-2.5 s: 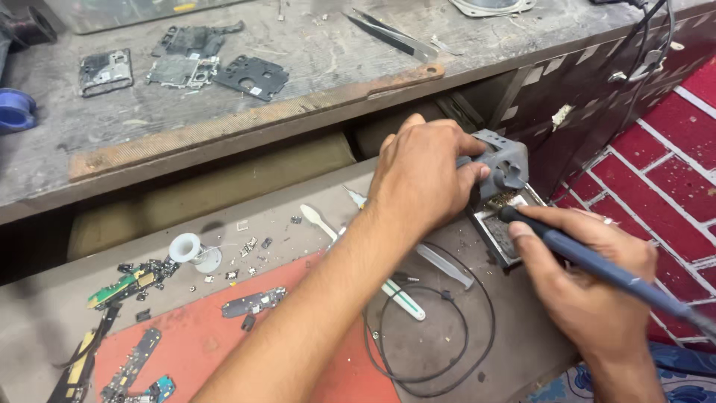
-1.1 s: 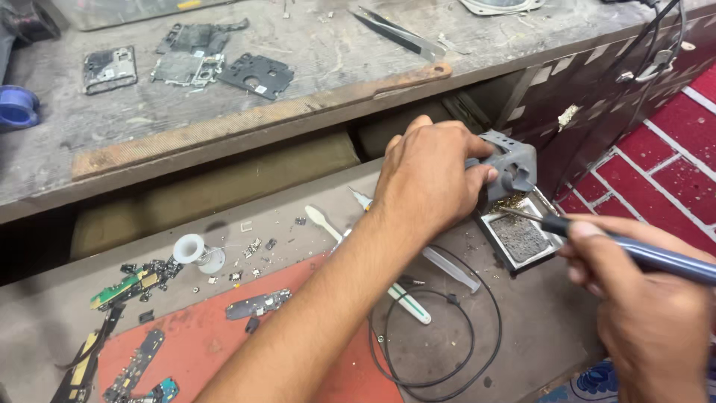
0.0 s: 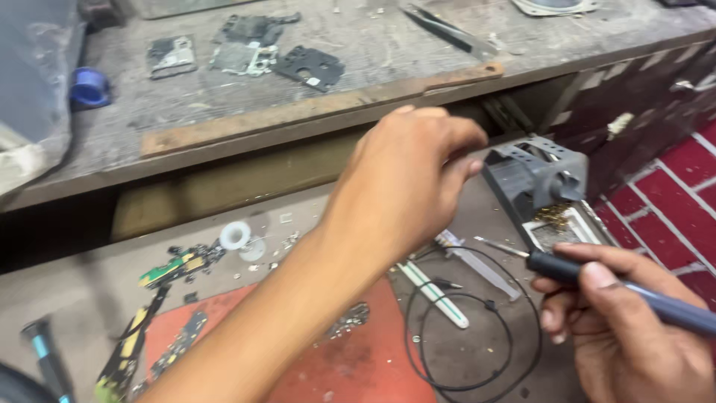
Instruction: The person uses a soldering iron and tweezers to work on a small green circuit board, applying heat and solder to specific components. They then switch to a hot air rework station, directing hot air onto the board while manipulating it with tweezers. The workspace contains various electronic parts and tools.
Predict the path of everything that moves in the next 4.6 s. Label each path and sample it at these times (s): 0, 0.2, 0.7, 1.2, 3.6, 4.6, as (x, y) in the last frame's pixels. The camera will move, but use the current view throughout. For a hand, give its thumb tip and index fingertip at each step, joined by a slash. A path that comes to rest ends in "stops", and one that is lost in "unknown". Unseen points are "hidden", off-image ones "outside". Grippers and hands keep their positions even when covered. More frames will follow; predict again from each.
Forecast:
blue-handled soldering iron: (621, 291) (560, 305) (488, 325) (473, 333) hidden (674, 212)
silver tweezers: hidden hidden (324, 288) (328, 286) hidden (349, 276)
left hand: (475, 164)/(475, 146) (392, 203)/(395, 181) (227, 284)/(229, 251) (305, 336)/(303, 313) (365, 278)/(361, 268) (544, 181)/(549, 170)
right hand: (598, 274)/(566, 252) (523, 285)/(502, 257) (430, 313)/(424, 283) (419, 318)/(410, 295) unknown

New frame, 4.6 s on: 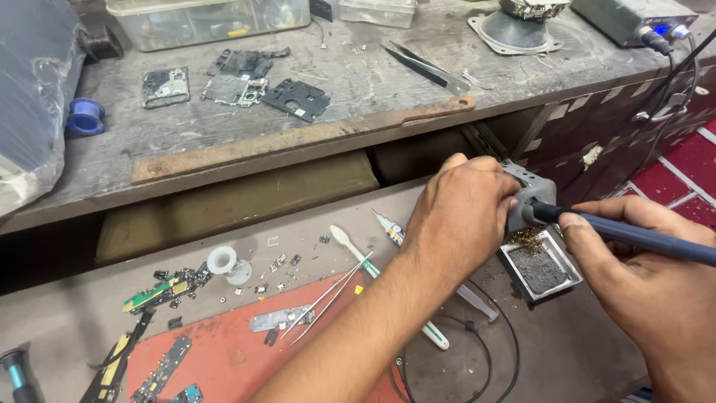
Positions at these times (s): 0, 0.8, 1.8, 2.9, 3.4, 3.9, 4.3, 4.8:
blue-handled soldering iron: (626, 233) (522, 215) stops
silver tweezers: (327, 298) hidden (311, 229) (305, 246) (321, 245) (485, 245) (370, 290) (375, 259)
black hot air gun with hose: hidden hidden hidden outside outside outside (228, 312) (298, 254)
left hand: (512, 203)/(516, 192) (314, 282)/(303, 272) (190, 229)/(181, 211) outside unknown
right hand: (571, 215)/(579, 206) (424, 293)/(432, 293) (276, 264)/(270, 256) (290, 267)/(284, 256) (308, 265)/(302, 252) (417, 278)/(423, 261) (302, 346)/(301, 238) (311, 314)/(308, 269)

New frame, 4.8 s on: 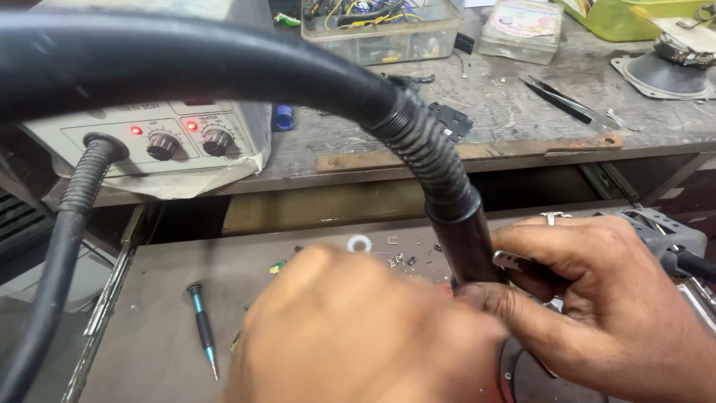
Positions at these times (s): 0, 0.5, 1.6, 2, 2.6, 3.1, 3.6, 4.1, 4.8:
silver tweezers: (526, 266) hidden (506, 302) (487, 315) (490, 313) (563, 350) (544, 360) (533, 365) (525, 361)
black hot air gun with hose: (468, 246) (437, 249) (405, 249) (406, 250) (412, 260) (406, 258) (409, 260) (402, 259) (397, 261)
left hand: (486, 349)/(467, 327) (455, 269)/(465, 235) (424, 272)/(425, 253) (423, 274)/(424, 255) (427, 283)/(428, 264) (422, 282)/(419, 261) (427, 286)/(422, 263) (422, 285)/(414, 262) (421, 290)/(412, 267)
right hand: (477, 298)/(472, 261) (478, 299)/(489, 247) (483, 330)/(475, 308) (455, 353)/(453, 302) (462, 355)/(462, 294) (534, 330)/(522, 302) (510, 364)/(510, 339) (503, 372)/(505, 350) (500, 371)/(500, 347)

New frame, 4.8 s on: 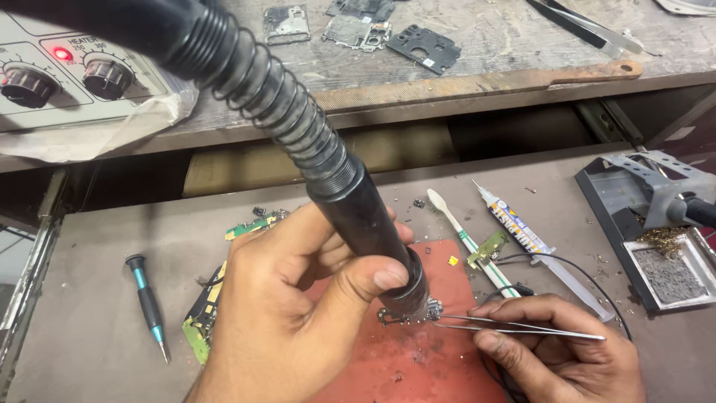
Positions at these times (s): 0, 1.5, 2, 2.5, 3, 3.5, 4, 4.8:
silver tweezers: (520, 327) (517, 328) (518, 328) (519, 328) (522, 327) (537, 326) (522, 285) (532, 323)
right hand: (492, 338)/(493, 312) (491, 339)/(495, 316) (489, 337)/(489, 314) (491, 338)/(490, 311) (492, 336)/(492, 310) (505, 331)/(507, 309) (494, 296)/(496, 270) (497, 329)/(508, 306)

